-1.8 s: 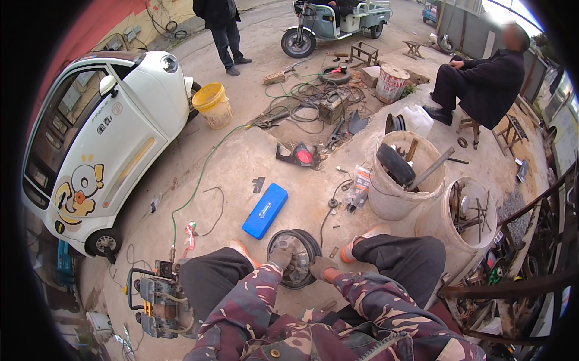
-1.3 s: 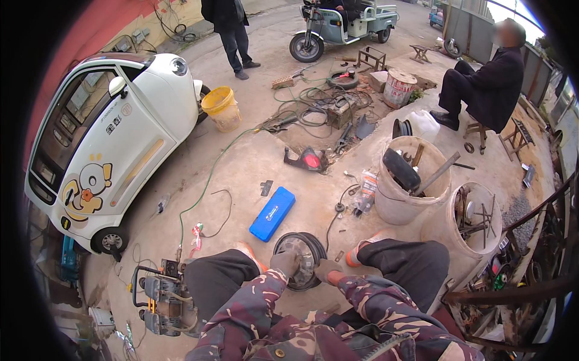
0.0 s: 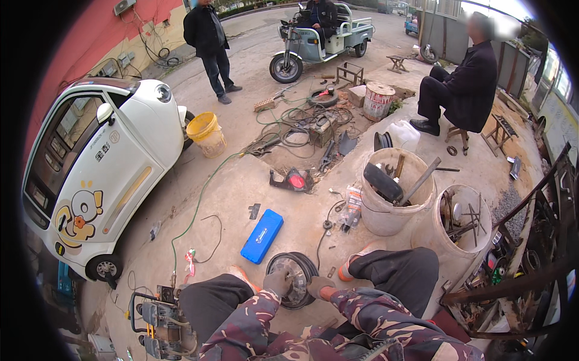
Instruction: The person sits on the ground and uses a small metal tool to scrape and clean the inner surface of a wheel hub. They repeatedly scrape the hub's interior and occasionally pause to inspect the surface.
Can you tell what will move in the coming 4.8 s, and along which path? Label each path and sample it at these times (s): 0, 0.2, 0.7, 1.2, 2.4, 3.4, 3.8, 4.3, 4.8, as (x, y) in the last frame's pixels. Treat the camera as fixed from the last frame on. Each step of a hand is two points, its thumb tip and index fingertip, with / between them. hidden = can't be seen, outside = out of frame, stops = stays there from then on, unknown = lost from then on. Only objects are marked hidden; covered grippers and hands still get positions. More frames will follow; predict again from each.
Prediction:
left hand: (294, 276)/(287, 276) (292, 274)/(292, 282) (294, 281)/(293, 272) (291, 273)/(293, 278) (294, 273)/(296, 272) (294, 276)/(290, 278) (290, 269)/(293, 279) (295, 271)/(297, 270) (291, 268)/(294, 275)

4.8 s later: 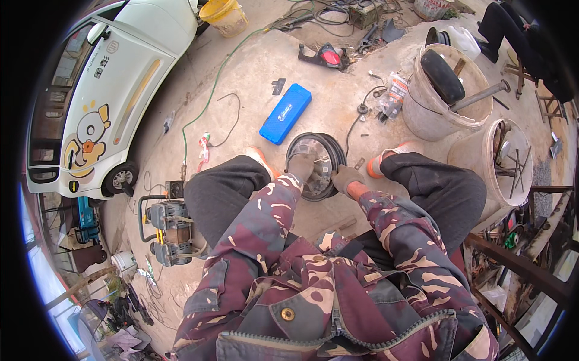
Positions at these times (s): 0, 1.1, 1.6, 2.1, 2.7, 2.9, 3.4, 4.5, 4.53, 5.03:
small thin metal tool: hidden (326, 161) (318, 147) (324, 156) (326, 165) (328, 174) (333, 190) (323, 172) stops
left hand: (316, 153)/(318, 161) (322, 162)/(320, 153) (322, 151)/(320, 150) (326, 157)/(328, 155) (330, 169)/(331, 165) (332, 179)/(334, 176) (335, 195)/(337, 191) (318, 169)/(323, 166) stops
right hand: (334, 171)/(341, 173) (334, 170)/(341, 173) (334, 170)/(341, 173) (330, 145)/(329, 154) (333, 140)/(332, 151) (334, 128)/(336, 140) (319, 138)/(333, 139) (335, 171)/(343, 174) stops

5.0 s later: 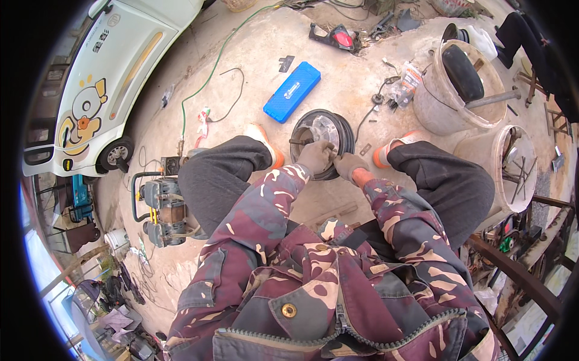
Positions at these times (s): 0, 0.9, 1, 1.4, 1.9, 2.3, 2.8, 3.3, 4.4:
left hand: (325, 149)/(330, 146) (329, 151)/(330, 147) (331, 152)/(330, 148) (333, 152)/(331, 150) (332, 154)/(321, 153) (328, 149)/(321, 150) (324, 143)/(317, 150) (322, 151)/(317, 148) (321, 141)/(323, 156)

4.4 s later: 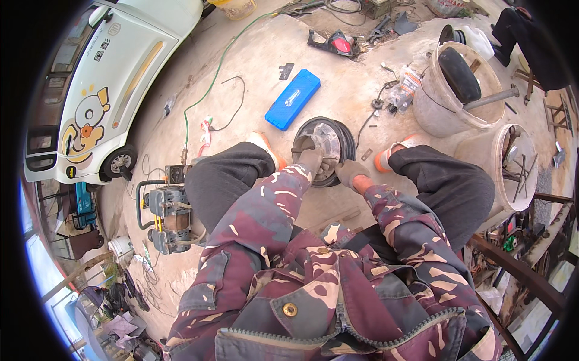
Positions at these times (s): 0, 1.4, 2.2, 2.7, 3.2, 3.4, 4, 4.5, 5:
left hand: (322, 148)/(325, 162) (326, 149)/(321, 156) (326, 153)/(326, 163) (327, 158)/(320, 150) (326, 157)/(316, 152) (326, 157)/(317, 160) (327, 156)/(318, 152) (325, 156)/(315, 150) (328, 162)/(319, 155)

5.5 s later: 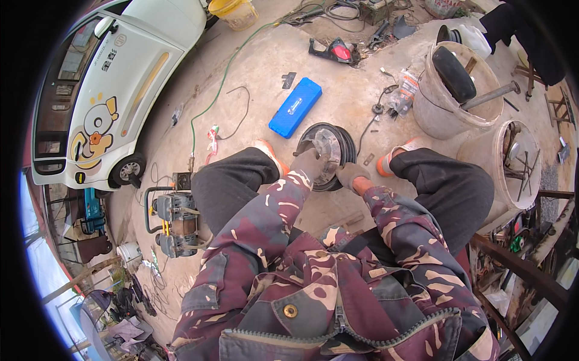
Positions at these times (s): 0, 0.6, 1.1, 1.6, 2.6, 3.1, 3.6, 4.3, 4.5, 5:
left hand: (327, 157)/(320, 161) (326, 156)/(322, 154) (331, 164)/(328, 157) (325, 154)/(320, 157) (328, 161)/(323, 158) (321, 149)/(322, 157) (327, 157)/(324, 157) (336, 162)/(333, 160) (330, 153)/(329, 149) (331, 158)/(333, 158)
right hand: (338, 167)/(346, 172) (337, 166)/(346, 172) (340, 166)/(347, 172) (341, 168)/(348, 173) (340, 167)/(347, 173) (340, 167)/(347, 172) (340, 167)/(348, 173) (340, 168)/(348, 174) (340, 167)/(348, 174) (336, 146)/(341, 155)

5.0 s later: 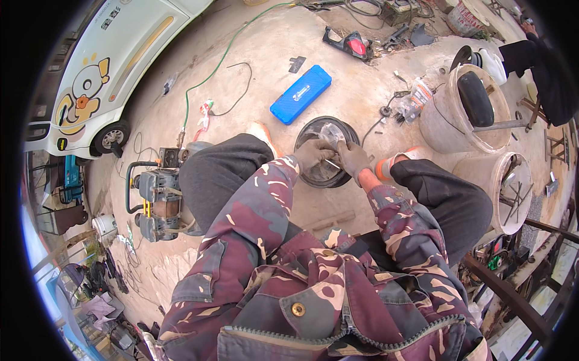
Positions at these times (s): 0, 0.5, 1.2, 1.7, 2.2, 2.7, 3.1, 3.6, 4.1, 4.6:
small thin metal tool: (331, 163) (329, 172) (332, 180) (324, 171) (311, 174) (308, 163) (304, 149) (328, 156) (331, 150) (336, 162)
left hand: (334, 154)/(335, 153) (334, 162)/(337, 158) (336, 171)/(339, 167) (322, 160)/(323, 160) (306, 164)/(305, 170) (301, 158)/(302, 165) (297, 140)/(297, 145) (329, 154)/(325, 151) (331, 155)/(328, 151) (335, 159)/(332, 156)
right hand: (341, 142)/(343, 152) (337, 146)/(337, 152) (347, 140)/(360, 146) (354, 155)/(362, 163) (352, 155)/(358, 163) (351, 154)/(355, 164) (343, 161)/(344, 172) (335, 166)/(340, 174) stops

